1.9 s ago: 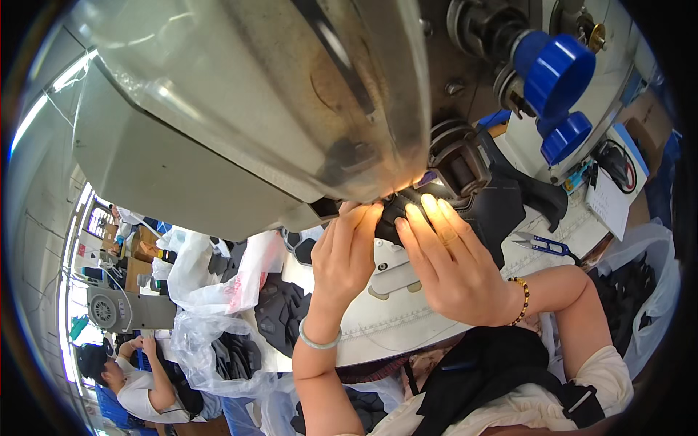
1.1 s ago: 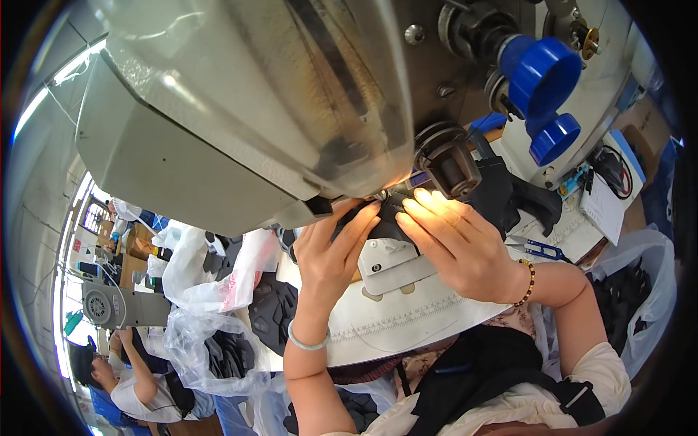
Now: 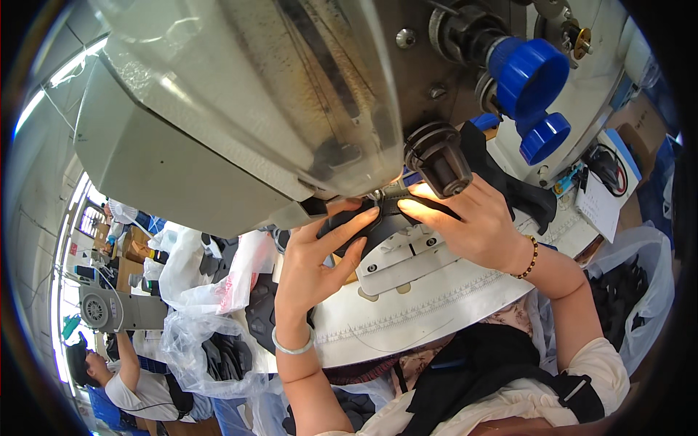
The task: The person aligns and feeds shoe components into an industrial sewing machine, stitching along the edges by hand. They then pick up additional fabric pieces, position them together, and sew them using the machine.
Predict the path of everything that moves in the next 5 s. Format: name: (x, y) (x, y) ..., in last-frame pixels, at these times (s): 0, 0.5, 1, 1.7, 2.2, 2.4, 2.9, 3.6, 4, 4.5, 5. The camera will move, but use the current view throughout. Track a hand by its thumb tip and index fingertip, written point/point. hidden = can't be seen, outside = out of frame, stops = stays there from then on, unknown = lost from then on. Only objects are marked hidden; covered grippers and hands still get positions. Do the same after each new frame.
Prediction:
left hand: (358, 241)/(373, 212) (342, 250)/(372, 217) (349, 246)/(377, 212) (356, 245)/(377, 213) (369, 237)/(379, 211) (368, 239)/(380, 213) (374, 240)/(387, 210) (371, 238)/(382, 207) (371, 244)/(380, 209) (357, 239)/(373, 211) (367, 238)/(376, 209)
right hand: (428, 222)/(415, 205) (429, 220)/(416, 203) (428, 208)/(416, 200) (426, 207)/(408, 201) (427, 202)/(409, 201) (431, 197)/(410, 199) (428, 197)/(417, 197) (428, 196)/(407, 196) (424, 195)/(404, 194) (425, 190)/(411, 187) (434, 189)/(408, 181)

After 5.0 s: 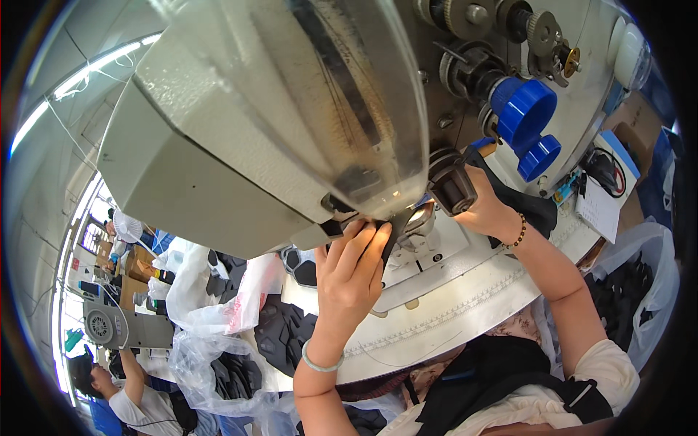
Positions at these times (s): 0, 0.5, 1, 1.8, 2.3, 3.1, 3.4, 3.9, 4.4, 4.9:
black molded shoe panel: (388, 234) (389, 240) (383, 258) (386, 261) (390, 259) (383, 263) (384, 263) (389, 262) (391, 252) (387, 257)
left hand: (377, 256)/(385, 228) (368, 259)/(383, 231) (360, 274)/(388, 233) (368, 273)/(393, 236) (374, 268)/(391, 236) (375, 271)/(393, 237) (379, 271)/(394, 236) (387, 266)/(397, 235) (383, 270)/(399, 236) (386, 253)/(382, 242)
right hand: (439, 206)/(414, 199) (428, 195)/(415, 194) (420, 203)/(408, 194) (418, 195)/(415, 193) (424, 188)/(417, 181) (420, 244)/(412, 236) (422, 243)/(414, 240) (424, 239)/(417, 236) (427, 134)/(433, 185) (431, 191)/(439, 194)

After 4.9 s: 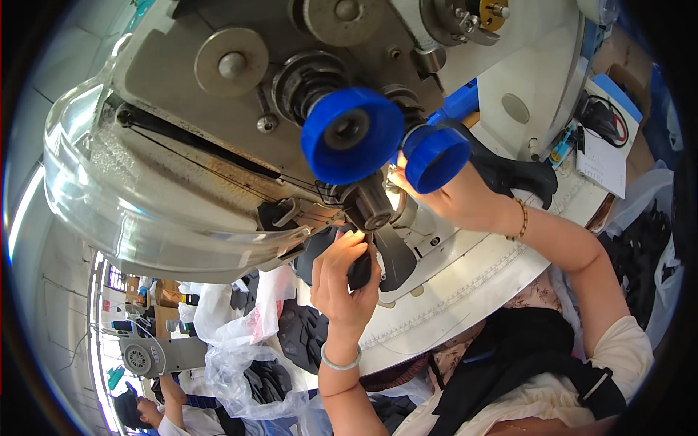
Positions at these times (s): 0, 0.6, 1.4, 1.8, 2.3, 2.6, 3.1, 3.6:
black molded shoe panel: (369, 256) (360, 257) (354, 257) (358, 257) (359, 249) stops
left hand: (369, 252)/(359, 244) (370, 274)/(379, 249) (381, 265)/(382, 252) (369, 262)/(375, 243) (362, 260)/(371, 236) (361, 260)/(366, 239) (365, 254)/(369, 238) (366, 253)/(371, 243)
right hand: (401, 182)/(411, 183) (412, 253)/(407, 245) (412, 252)/(398, 248) (409, 254)/(397, 246) (406, 248)/(393, 242) (405, 247)/(394, 244) (408, 244)/(396, 240) (408, 253)/(394, 246)

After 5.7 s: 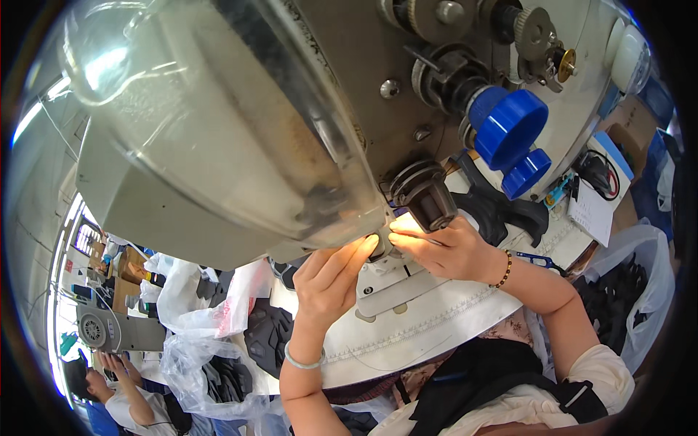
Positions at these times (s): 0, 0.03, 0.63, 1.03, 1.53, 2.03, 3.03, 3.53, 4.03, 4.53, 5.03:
left hand: (355, 264)/(369, 240) (355, 264)/(369, 239) (366, 256)/(366, 241) (366, 257)/(369, 245) (364, 254)/(363, 244) (362, 251)/(358, 243) (362, 249)/(358, 240) (361, 248)/(358, 242) (364, 250)/(360, 243) (364, 250)/(359, 242) (307, 239)/(302, 225)
right hand: (408, 253)/(398, 242) (408, 253)/(398, 243) (405, 252)/(396, 245) (408, 252)/(397, 243) (399, 244)/(388, 236) (397, 244)/(385, 232) (369, 190)/(363, 184) (368, 194)/(361, 188) (368, 194)/(359, 187) (362, 191)/(353, 184) (364, 190)/(355, 186)

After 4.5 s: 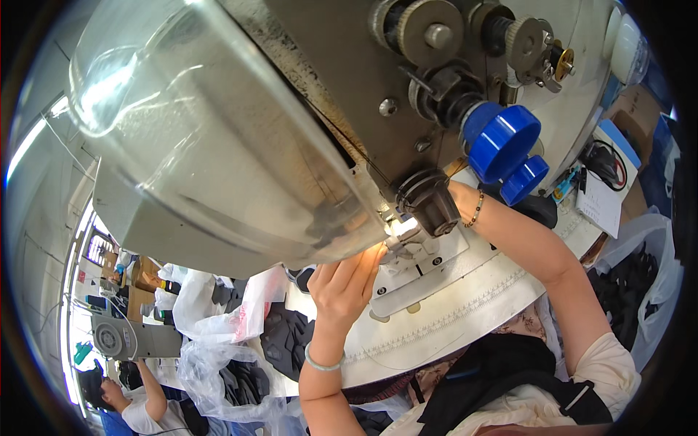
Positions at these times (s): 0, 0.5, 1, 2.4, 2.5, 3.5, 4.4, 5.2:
black molded shoe panel: hidden hidden (357, 283) (375, 290) (374, 289) (373, 286) (383, 397) hidden
long black branched shoe upper: (530, 208) (530, 208) (530, 208) (530, 208) (530, 208) (530, 208) (530, 208) (495, 201)
left hand: (375, 253)/(370, 245) (319, 243)/(314, 229) (368, 244)/(361, 235) (382, 241)/(365, 236) (383, 240)/(366, 234) (381, 243)/(366, 223) (375, 379)/(360, 381) (326, 275)/(296, 257)
right hand: (371, 194)/(362, 187) (373, 193)/(365, 189) (382, 204)/(366, 186) (384, 207)/(369, 186) (385, 207)/(371, 184) (386, 202)/(366, 176) (459, 195)/(455, 182) (485, 158)/(481, 146)

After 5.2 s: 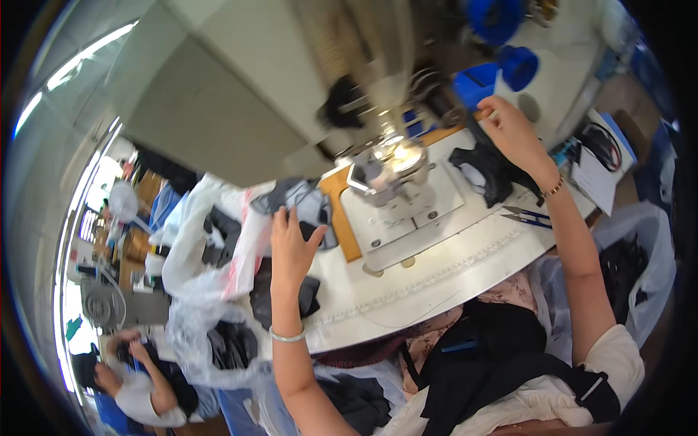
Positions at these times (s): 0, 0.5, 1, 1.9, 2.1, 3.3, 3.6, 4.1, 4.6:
long black branched shoe upper: (496, 161) (504, 180) (494, 164) (500, 154) (514, 171) (447, 228) (452, 227) (450, 230) (446, 234)
stack of gray and black padded panels: (309, 213) (308, 217) (310, 218) (324, 217) (327, 227) stops
black embossed shoe panel: (273, 292) (273, 292) (273, 292) (273, 292) (273, 292) (273, 292) (273, 292) (280, 293) (313, 294)
left hand: (322, 228)/(292, 209) (310, 212)/(275, 199) (301, 212)/(267, 204) (345, 240)/(332, 220) (302, 245)/(299, 236) (316, 241)/(298, 221) (276, 307)/(268, 298) (282, 312)/(266, 299) (308, 316)/(319, 304)
right hand: (487, 119)/(484, 108) (478, 146)/(482, 120) (477, 124)/(480, 97) (487, 101)/(488, 87) (531, 106)/(518, 107) (459, 191)/(447, 187) (469, 184)/(458, 181) (468, 190)/(455, 186) (464, 187)/(449, 183)

